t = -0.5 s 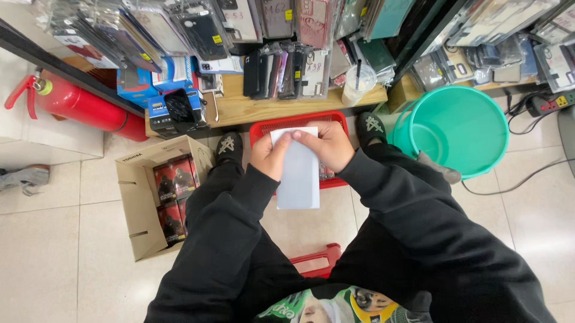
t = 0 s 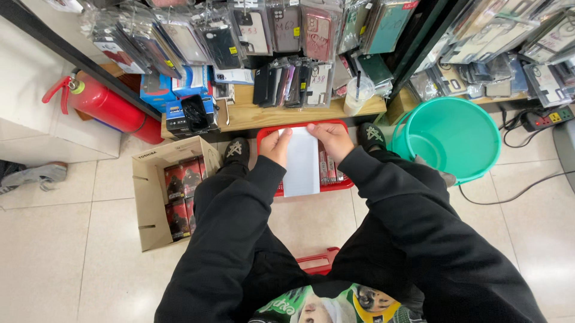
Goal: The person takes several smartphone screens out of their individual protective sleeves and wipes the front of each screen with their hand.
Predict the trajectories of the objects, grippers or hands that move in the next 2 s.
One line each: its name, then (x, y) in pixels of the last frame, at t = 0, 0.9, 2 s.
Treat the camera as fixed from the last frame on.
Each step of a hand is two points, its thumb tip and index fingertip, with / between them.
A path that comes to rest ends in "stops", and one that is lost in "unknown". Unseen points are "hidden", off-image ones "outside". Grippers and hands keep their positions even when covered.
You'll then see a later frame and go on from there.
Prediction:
phone screen in white protective sleeve: (300, 161) (276, 145) (284, 138)
left hand: (287, 133)/(291, 140) (242, 103)/(251, 123) (276, 139)/(273, 133)
right hand: (308, 126)/(309, 136) (293, 176)/(291, 200) (294, 151)/(297, 152)

